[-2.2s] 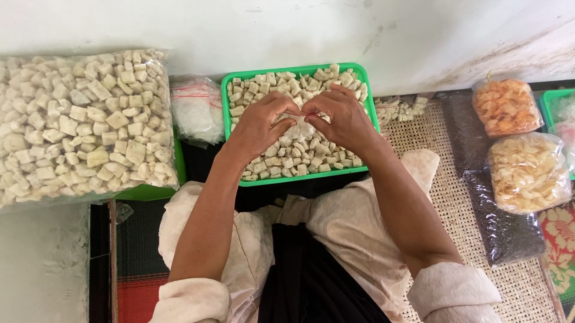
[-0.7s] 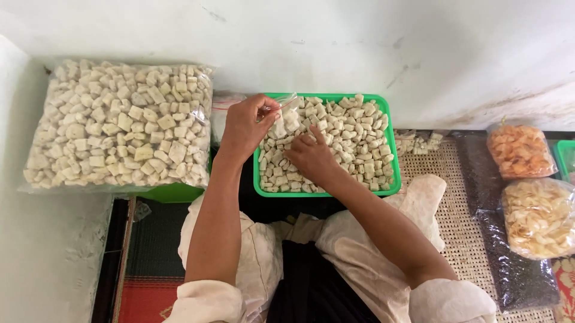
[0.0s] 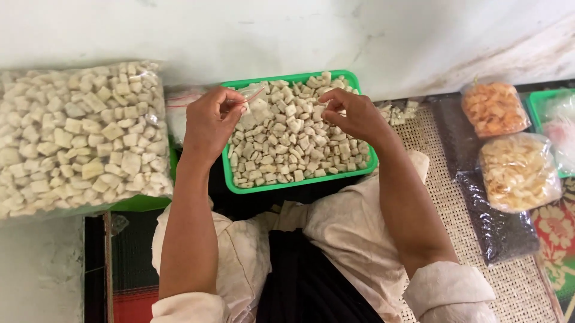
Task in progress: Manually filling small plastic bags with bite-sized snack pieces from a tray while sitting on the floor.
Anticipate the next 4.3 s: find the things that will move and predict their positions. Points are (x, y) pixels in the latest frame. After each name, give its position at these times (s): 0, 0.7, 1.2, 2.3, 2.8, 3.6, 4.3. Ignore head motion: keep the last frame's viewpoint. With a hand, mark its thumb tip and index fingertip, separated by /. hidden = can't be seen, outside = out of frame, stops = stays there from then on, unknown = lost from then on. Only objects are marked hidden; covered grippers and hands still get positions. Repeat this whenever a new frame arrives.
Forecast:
small clear zip bag: (255, 108) (271, 113) (278, 121) (296, 140) (298, 137) (307, 144) (391, 172)
left hand: (243, 109)/(243, 101) (261, 117)/(261, 109) (268, 124)/(269, 116) (288, 136)/(290, 133) (287, 129)/(292, 125) (298, 134)/(302, 103) (253, 121)/(239, 79)
right hand: (328, 118)/(322, 103) (318, 144)/(316, 138) (321, 138)/(320, 130) (305, 125)/(304, 125) (306, 129)/(301, 126) (307, 135)/(308, 122) (402, 167)/(399, 165)

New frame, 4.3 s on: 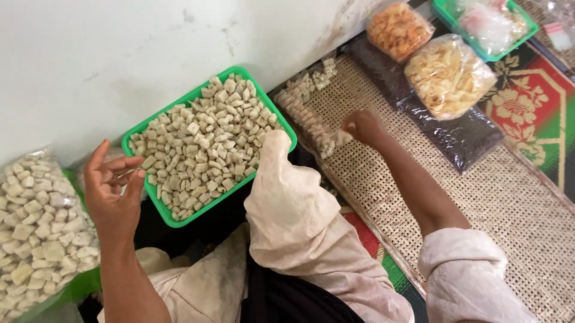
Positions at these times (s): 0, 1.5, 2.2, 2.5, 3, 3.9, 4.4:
small clear zip bag: hidden hidden hidden (96, 184) (89, 148) (174, 181) (171, 190)
left hand: (145, 172)/(106, 144) outside outside outside (51, 180)/(49, 175) (175, 173)/(163, 177) (173, 172)/(169, 158)
right hand: (348, 127)/(344, 128) (132, 151)/(118, 152) (117, 206)/(103, 202) (111, 182)/(103, 185) (111, 133)/(102, 133) (167, 155)/(148, 153) (168, 162)/(165, 163)

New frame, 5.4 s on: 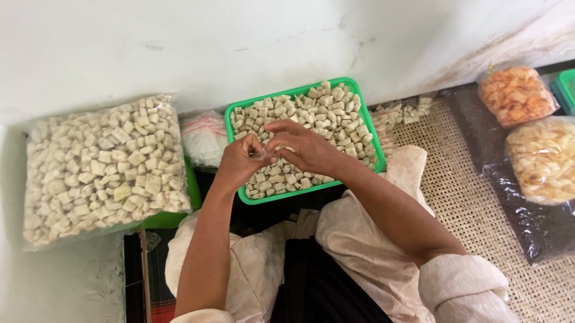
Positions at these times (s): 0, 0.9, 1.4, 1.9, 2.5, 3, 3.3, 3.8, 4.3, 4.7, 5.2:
small clear zip bag: (266, 158) (282, 167) (288, 170) (277, 148) (243, 119) (241, 117) (237, 119) (240, 120) (266, 132) (267, 143) (267, 130)
beige snack piece: hidden hidden hidden hidden hidden hidden hidden (279, 121) (272, 116) (265, 136) (268, 138)
left hand: (275, 156)/(261, 157) (281, 163)/(279, 159) (279, 157)/(278, 151) (264, 143)/(264, 144) (224, 126)/(227, 126) (224, 127)/(224, 125) (219, 127)/(222, 126) (221, 126)/(225, 125) (250, 134)/(254, 135) (259, 139)/(262, 141) (249, 135)/(253, 135)
right hand: (279, 150)/(269, 152) (287, 163)/(289, 158) (285, 156)/(288, 155) (289, 140)/(288, 137) (297, 161)/(288, 157) (283, 112)/(278, 107) (282, 119)/(277, 113) (283, 122)/(280, 119) (278, 121)/(279, 105) (268, 132)/(264, 132) (283, 138)/(277, 119)

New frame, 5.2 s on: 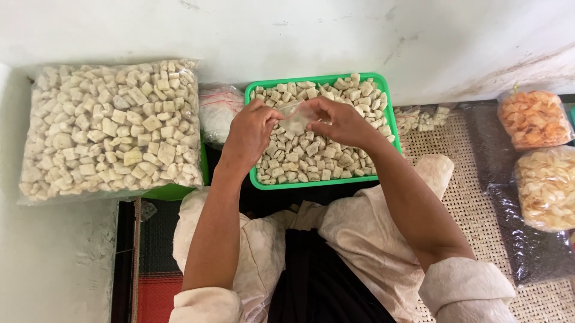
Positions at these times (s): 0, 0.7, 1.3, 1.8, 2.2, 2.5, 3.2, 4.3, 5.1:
small clear zip bag: (296, 118) (297, 117) (289, 115) (288, 124) (286, 125) (283, 124) (294, 134) (283, 122) (278, 118)
beige snack piece: (296, 126) hidden hidden hidden (280, 139) (280, 140) hidden (286, 129) (283, 127)
left hand: (276, 120)/(281, 121) (276, 118)/(281, 119) (268, 115)/(276, 115) (271, 118)/(276, 117) (270, 118)/(275, 117) (266, 116)/(272, 115) (281, 126)/(282, 127) (263, 120)/(264, 119) (260, 117)/(264, 117)
right hand: (310, 128)/(306, 108) (296, 130)/(294, 126) (295, 136)/(289, 125) (292, 144)/(283, 133) (288, 144)/(286, 136) (292, 145)/(291, 136) (286, 152)/(299, 155) (354, 98)/(353, 77) (334, 115)/(321, 106)

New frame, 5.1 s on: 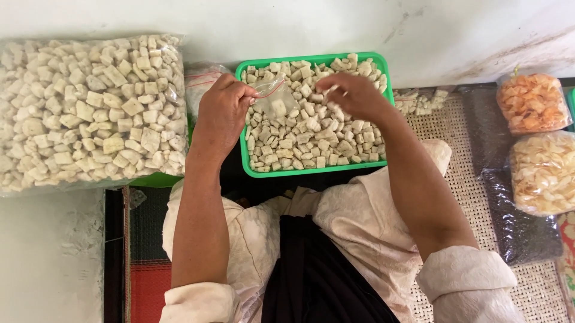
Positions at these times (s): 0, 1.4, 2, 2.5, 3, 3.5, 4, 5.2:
small clear zip bag: (273, 98) (275, 96) (276, 99) (271, 80) (274, 86) (280, 84) (260, 72) (263, 75)
beige snack piece: (279, 108) (279, 106) (279, 107) (276, 89) (276, 99) (275, 96) (258, 85) (262, 89)
left hand: (252, 97)/(257, 97) (253, 96)/(259, 96) (255, 94)/(259, 97) (250, 83)/(254, 84) (255, 89)/(259, 89) (256, 88)/(262, 90) (234, 78)/(240, 78) (237, 80)/(243, 80)
right hand: (332, 95)/(319, 85) (302, 81)/(300, 73) (300, 85)/(300, 79) (290, 86)/(279, 76) (293, 101)/(289, 91) (288, 101)/(285, 81) (315, 94)/(306, 96) (326, 80)/(314, 76)

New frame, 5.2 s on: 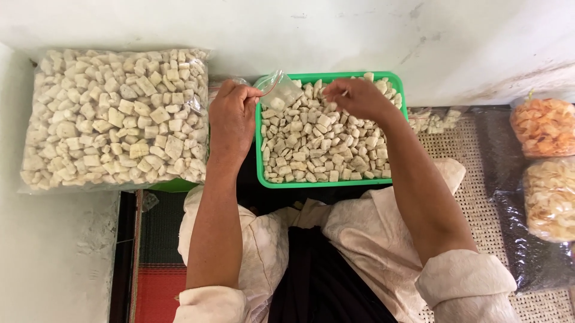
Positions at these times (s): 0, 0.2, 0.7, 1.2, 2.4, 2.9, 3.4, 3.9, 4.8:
small clear zip bag: (279, 92) (282, 93) (296, 109) (302, 128) (309, 115) (298, 107) stops
beige snack piece: (278, 104) (280, 106) (291, 121) (295, 137) (306, 127) (295, 119) (291, 119) (291, 122) (291, 124)
beige snack piece: hidden hidden (326, 92) (304, 114) (319, 117) (306, 113) (303, 114) (303, 116) (303, 119)
left hand: (255, 95)/(260, 95) (260, 100)/(264, 98) (276, 111)/(280, 110) (293, 119)/(295, 122) (292, 116)/(296, 116) (278, 109)/(283, 108) (276, 108)/(281, 109) stops
right hand: (337, 98)/(326, 93) (328, 123)/(323, 115) (331, 96)/(321, 83) (313, 113)/(305, 108) (332, 121)/(314, 103) (349, 111)/(347, 110) (346, 156)/(341, 144) (348, 149)/(342, 140) (348, 146)/(345, 136)

